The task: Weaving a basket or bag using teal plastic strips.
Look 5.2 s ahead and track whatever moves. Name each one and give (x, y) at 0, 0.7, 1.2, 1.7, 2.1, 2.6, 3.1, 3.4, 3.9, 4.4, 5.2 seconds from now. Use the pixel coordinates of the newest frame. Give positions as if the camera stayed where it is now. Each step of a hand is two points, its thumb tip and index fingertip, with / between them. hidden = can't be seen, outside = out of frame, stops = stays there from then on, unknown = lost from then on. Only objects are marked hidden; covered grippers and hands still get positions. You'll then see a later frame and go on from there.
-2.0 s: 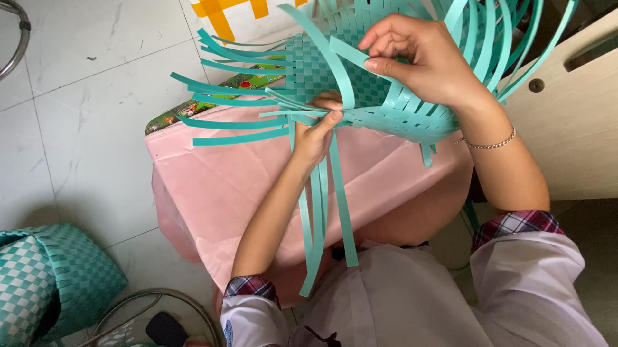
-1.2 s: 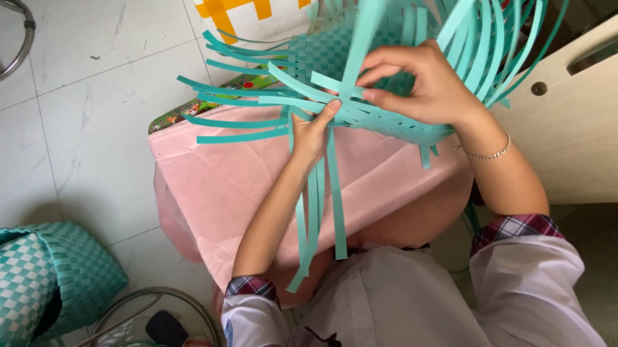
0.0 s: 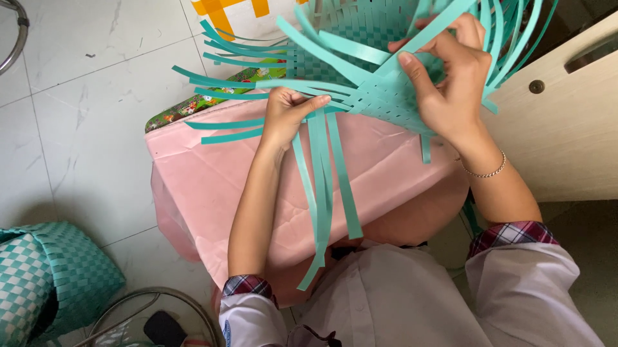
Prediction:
left hand: (330, 97)/(286, 110) (317, 89)/(268, 37) (325, 99)/(330, 112) (325, 95)/(344, 104) (335, 109)/(339, 99) (319, 98)/(319, 102) (264, 80)/(268, 77) (313, 93)/(314, 91) (303, 103)/(296, 108) (332, 112)/(322, 74) (336, 100)/(332, 95)
right hand: (400, 49)/(398, 48) (395, 48)/(389, 48) (375, 80)/(380, 77) (385, 77)/(385, 76) (389, 72)/(405, 84) (394, 72)/(389, 69) (388, 74)/(386, 72) (374, 88)/(377, 86) (378, 88)/(378, 87) (353, 98)/(349, 89) (436, 127)/(428, 120)

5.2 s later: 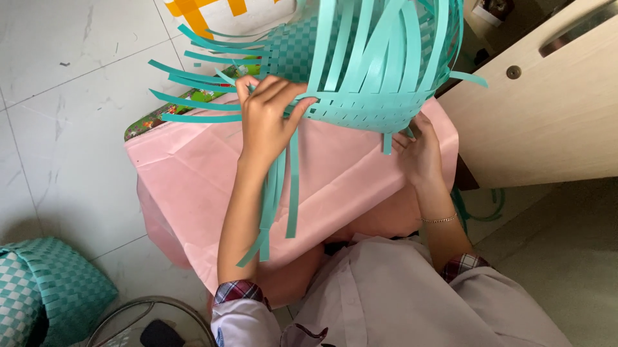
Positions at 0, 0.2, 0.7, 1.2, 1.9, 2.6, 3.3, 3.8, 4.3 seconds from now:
left hand: (313, 96)/(308, 91) (310, 94)/(305, 89) (310, 101)/(306, 98) (297, 94)/(294, 92) (301, 102)/(298, 99) (305, 109)/(299, 106) stops
right hand: (417, 118)/(409, 111) (412, 120)/(407, 114) (406, 124)/(407, 110) (405, 113)/(397, 104) (403, 117)/(398, 106) (408, 106)/(397, 102) (415, 96)/(397, 96) (410, 104)/(401, 100) (420, 93)/(404, 94)

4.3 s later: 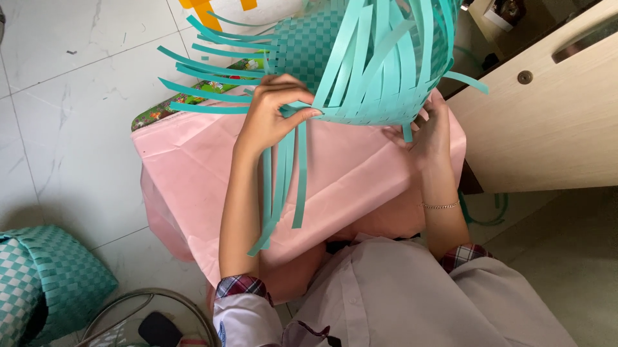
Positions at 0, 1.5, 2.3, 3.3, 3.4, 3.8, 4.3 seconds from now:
left hand: (319, 108)/(313, 105) (306, 124)/(305, 118) (305, 126)/(306, 122) (304, 133)/(302, 128) (305, 131)/(303, 128) (302, 131)/(307, 122) (340, 125)/(337, 112)
right hand: (434, 94)/(416, 94) (381, 122)/(421, 123) (400, 113)/(411, 114) (417, 109)/(406, 116) (423, 97)/(408, 107) (416, 101)/(415, 109) (442, 84)/(432, 99)

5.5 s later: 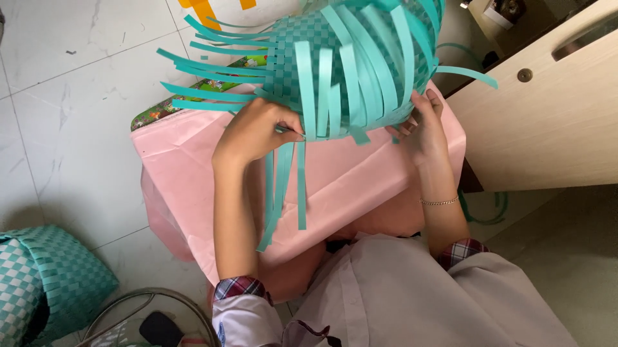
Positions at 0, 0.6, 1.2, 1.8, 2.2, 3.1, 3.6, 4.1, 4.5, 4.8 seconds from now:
left hand: (298, 139)/(299, 140) (332, 138)/(337, 117) (342, 124)/(343, 124) (369, 123)/(328, 64) (364, 112)/(324, 69) (369, 119)/(365, 93) (371, 123)/(365, 93) (374, 142)/(369, 102) (360, 138)/(351, 125) (346, 133)/(352, 127)
right hand: (414, 89)/(427, 90) (403, 119)/(449, 114) (340, 142)/(346, 127) (358, 138)/(369, 120) (356, 143)/(361, 128) (392, 126)/(396, 107) (411, 119)/(416, 87) (407, 109)/(429, 73) (392, 124)/(390, 81) (376, 137)/(369, 100)

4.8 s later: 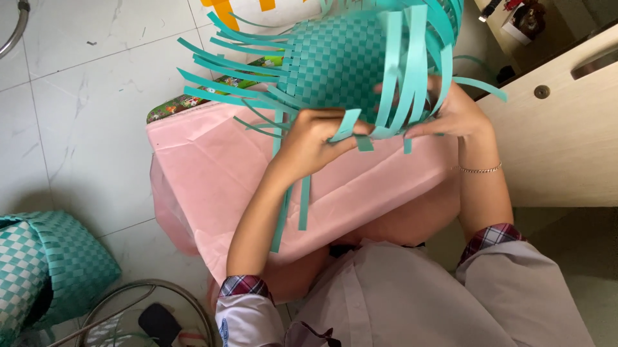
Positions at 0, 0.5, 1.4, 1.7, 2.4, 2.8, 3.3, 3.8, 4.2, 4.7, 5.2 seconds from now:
left hand: (364, 138)/(371, 132) (191, 88)/(213, 90) (254, 143)/(244, 152) (359, 277)/(384, 251) (273, 215)/(286, 204) (202, 110)/(214, 111) (221, 113)/(232, 116) (284, 139)/(286, 139) (226, 122)/(225, 123) (241, 126)/(246, 118) (285, 101)/(278, 96)
right hand: (393, 144)/(389, 107) (425, 49)/(444, 30) (453, 114)/(475, 90) (467, 124)/(466, 120) (442, 125)/(443, 123) (441, 127)/(442, 126) (439, 128)/(437, 129) (381, 160)/(386, 156) (313, 126)/(291, 106) (325, 175)/(306, 172) (344, 185)/(340, 164)

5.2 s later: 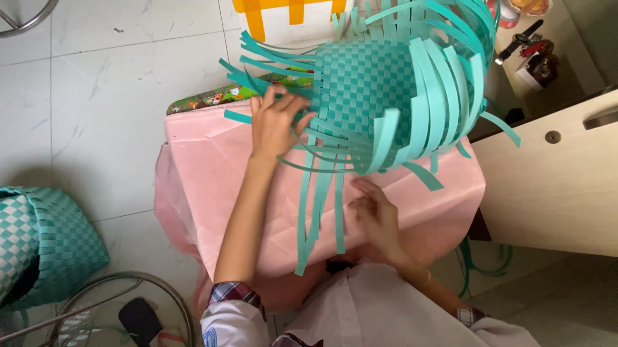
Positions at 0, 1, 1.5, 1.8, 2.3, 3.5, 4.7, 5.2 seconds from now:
partly woven teal plastic basket: (391, 92) (387, 102) (385, 106) (384, 105) (408, 111) stops
left hand: (315, 112)/(309, 106) (345, 164)/(348, 142) (349, 171)/(353, 154) (353, 167)/(356, 154) (403, 195)/(403, 175) (397, 172)/(402, 163) (399, 178)/(401, 179) (397, 182)/(405, 184)
right hand: (358, 201)/(357, 180) (392, 184)/(418, 172) (386, 195)/(383, 190) (376, 194)/(375, 179) (467, 181)/(462, 177) (426, 181)/(430, 193) (423, 184)/(427, 191) (411, 185)/(414, 192)

